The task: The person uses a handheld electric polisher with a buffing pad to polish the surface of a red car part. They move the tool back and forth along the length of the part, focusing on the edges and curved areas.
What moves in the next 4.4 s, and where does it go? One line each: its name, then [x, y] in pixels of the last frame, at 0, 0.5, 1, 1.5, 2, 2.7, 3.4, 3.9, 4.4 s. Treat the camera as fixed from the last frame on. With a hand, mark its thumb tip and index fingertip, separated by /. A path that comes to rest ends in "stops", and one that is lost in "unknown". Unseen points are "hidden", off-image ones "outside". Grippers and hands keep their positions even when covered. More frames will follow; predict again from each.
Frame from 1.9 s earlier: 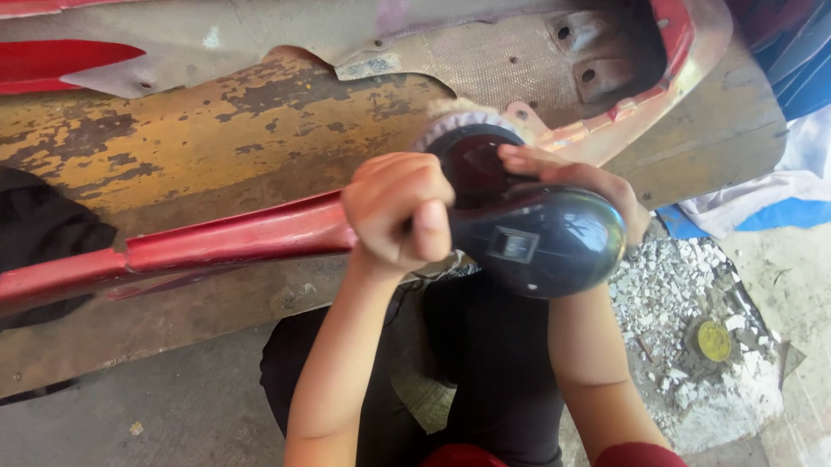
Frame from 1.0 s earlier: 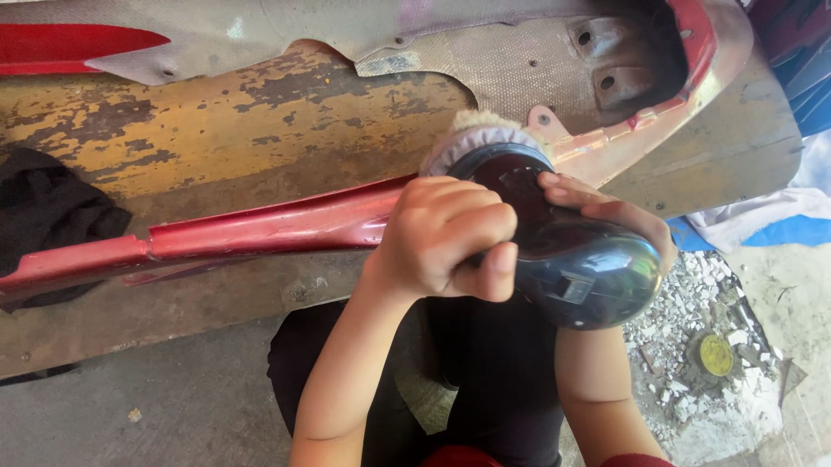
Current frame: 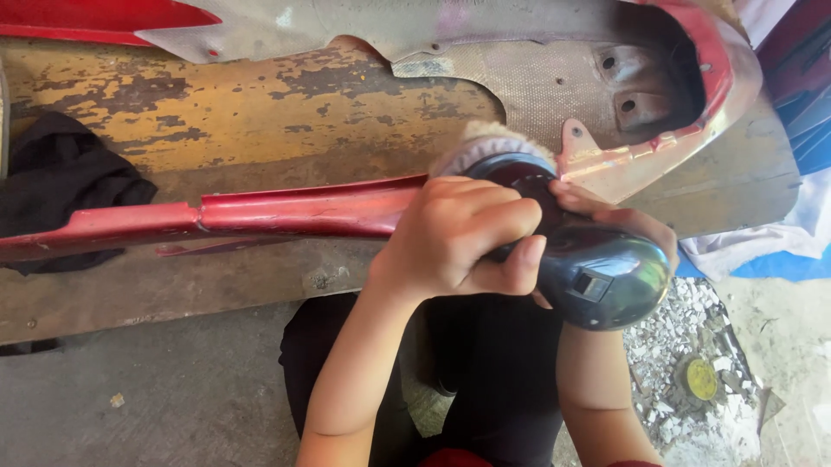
black electric polisher with buffing pad: [561, 239] [536, 229] [509, 174] [533, 199] [567, 173] [603, 176] [635, 172] [688, 177] [717, 188]
left hand: [542, 243]/[515, 232] [499, 225]/[471, 231] [437, 128]/[450, 159] [459, 167]/[450, 190] [496, 115]/[482, 149] [545, 106]/[524, 144] [601, 101]/[573, 134] [676, 156]/[655, 139] [696, 184]/[685, 156]
right hand: [532, 259]/[607, 215] [575, 216]/[578, 205] [510, 227]/[552, 116] [541, 218]/[568, 153] [561, 200]/[607, 133] [576, 207]/[645, 148] [586, 202]/[674, 128] [627, 207]/[737, 156] [664, 223]/[764, 163]

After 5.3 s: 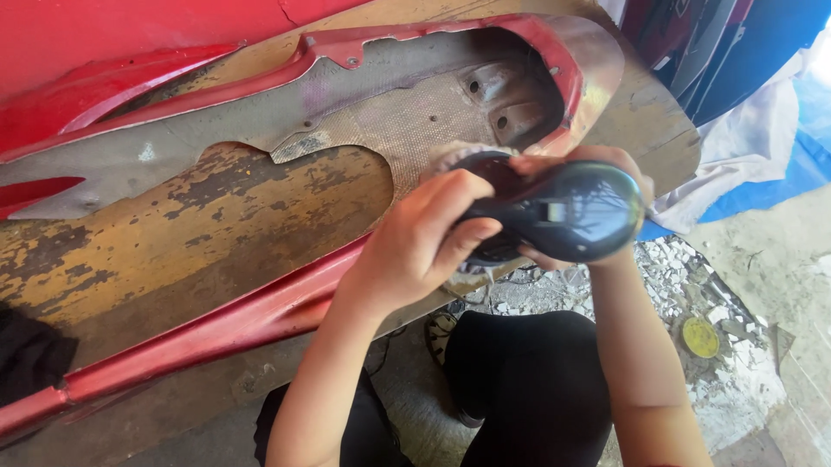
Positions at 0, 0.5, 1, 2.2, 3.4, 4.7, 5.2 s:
black electric polisher with buffing pad: [540, 209] [535, 187] [540, 177] [526, 146] [518, 161] [519, 205] [512, 204]
left hand: [493, 223]/[479, 198] [486, 202]/[478, 165] [484, 186]/[492, 155] [503, 67]/[502, 90] [476, 94]/[464, 123] [474, 148]/[465, 166] [450, 149]/[443, 177]
right hand: [525, 247]/[568, 163] [515, 219]/[570, 135] [525, 213]/[590, 124] [517, 152]/[553, 101] [495, 176]/[553, 109] [499, 223]/[552, 154] [489, 228]/[541, 157]

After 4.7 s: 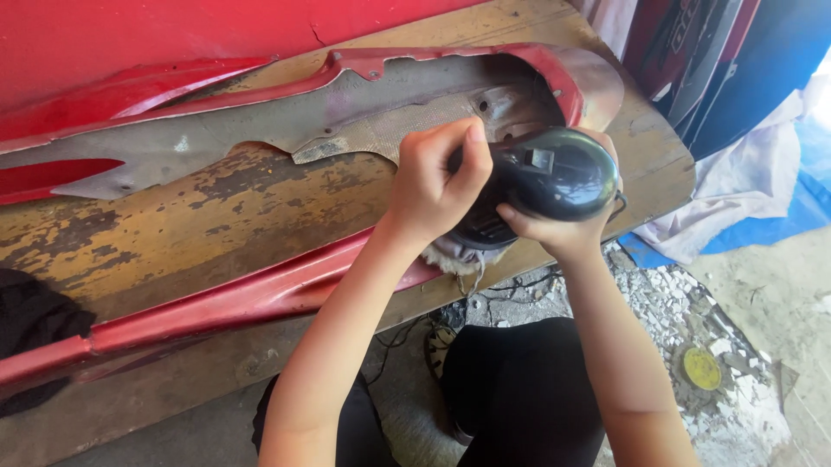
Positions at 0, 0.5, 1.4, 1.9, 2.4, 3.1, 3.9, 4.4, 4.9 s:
black electric polisher with buffing pad: [522, 189] [516, 188] [514, 144] [538, 138] [530, 164] [479, 170] [451, 202] [417, 213] [395, 219]
left hand: [481, 131]/[473, 150] [460, 131]/[453, 158] [466, 75]/[460, 112] [497, 76]/[488, 100] [480, 111]/[472, 137] [412, 115]/[412, 148] [365, 152]/[374, 182] [326, 174]/[345, 199] [298, 178]/[318, 203]
right hand: [503, 209]/[556, 146] [493, 214]/[545, 147] [504, 168]/[550, 107] [526, 164]/[571, 110] [513, 189]/[571, 121] [468, 192]/[525, 117] [435, 230]/[488, 145] [403, 241]/[453, 156] [382, 250]/[423, 166]

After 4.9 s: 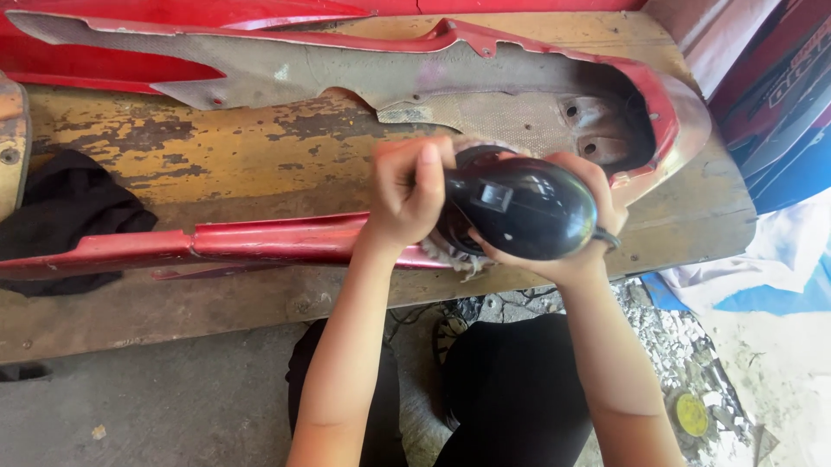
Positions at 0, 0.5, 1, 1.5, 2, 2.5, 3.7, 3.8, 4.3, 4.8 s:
black electric polisher with buffing pad: [509, 208] [512, 199] [543, 220] [558, 247] [557, 244] [577, 250] [579, 239] [558, 228] [544, 219] [539, 229]
left hand: [437, 143]/[433, 174] [434, 139]/[437, 171] [476, 163]/[467, 187] [553, 240]/[530, 241] [538, 237]/[527, 233] [549, 237]/[541, 237] [556, 235]/[547, 231] [528, 211]/[517, 215] [509, 181]/[495, 195] [496, 201]/[490, 210]
right hand: [479, 235]/[550, 165] [482, 224]/[556, 160] [495, 232]/[546, 176] [571, 254]/[614, 231] [533, 280]/[601, 227] [540, 292]/[614, 229] [556, 283]/[597, 205] [527, 264]/[584, 188] [515, 241]/[588, 170] [495, 252]/[531, 194]

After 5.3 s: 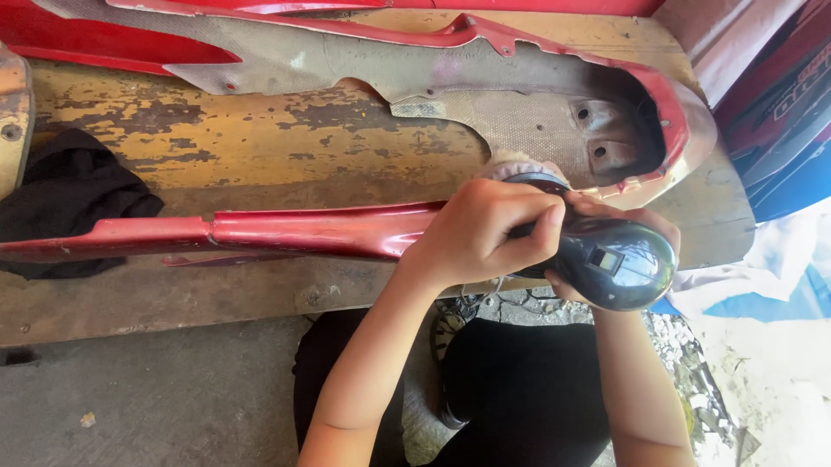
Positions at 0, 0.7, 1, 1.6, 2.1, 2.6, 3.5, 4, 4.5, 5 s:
black electric polisher with buffing pad: [582, 244] [586, 242] [580, 244] [574, 240] [572, 240] [560, 235] [575, 236] [578, 238] [570, 241] [554, 242]
left hand: [556, 220]/[541, 230] [565, 224]/[544, 228] [547, 214]/[541, 225] [546, 213]/[534, 229] [542, 222]/[529, 231] [526, 203]/[514, 217] [545, 204]/[526, 219] [547, 208]/[524, 221] [535, 210]/[516, 225] [522, 213]/[518, 224]
right hand: [546, 275]/[618, 204] [555, 273]/[602, 206] [547, 280]/[622, 215] [542, 283]/[628, 216] [537, 277]/[590, 211] [520, 281]/[606, 208] [540, 267]/[625, 201] [537, 271]/[623, 208] [534, 282]/[612, 210] [522, 281]/[574, 218]

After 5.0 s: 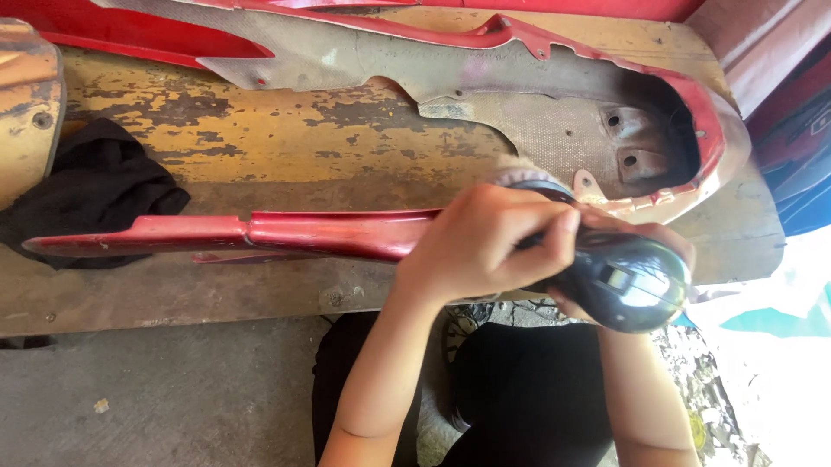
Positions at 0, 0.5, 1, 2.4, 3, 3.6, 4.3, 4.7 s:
black electric polisher with buffing pad: [592, 256] [580, 239] [583, 238] [593, 252] [589, 257] [575, 248] [547, 235] [564, 247]
left hand: [570, 226]/[560, 236] [556, 207]/[538, 224] [552, 199]/[546, 208] [575, 226]/[545, 246] [566, 223]/[535, 242] [554, 215]/[530, 234] [508, 203]/[482, 231] [537, 212]/[511, 238]
right hand: [551, 291]/[609, 232] [545, 281]/[626, 213] [543, 273]/[634, 198] [549, 296]/[635, 232] [549, 295]/[632, 235] [538, 282]/[618, 219] [508, 278]/[599, 210] [523, 280]/[598, 219]

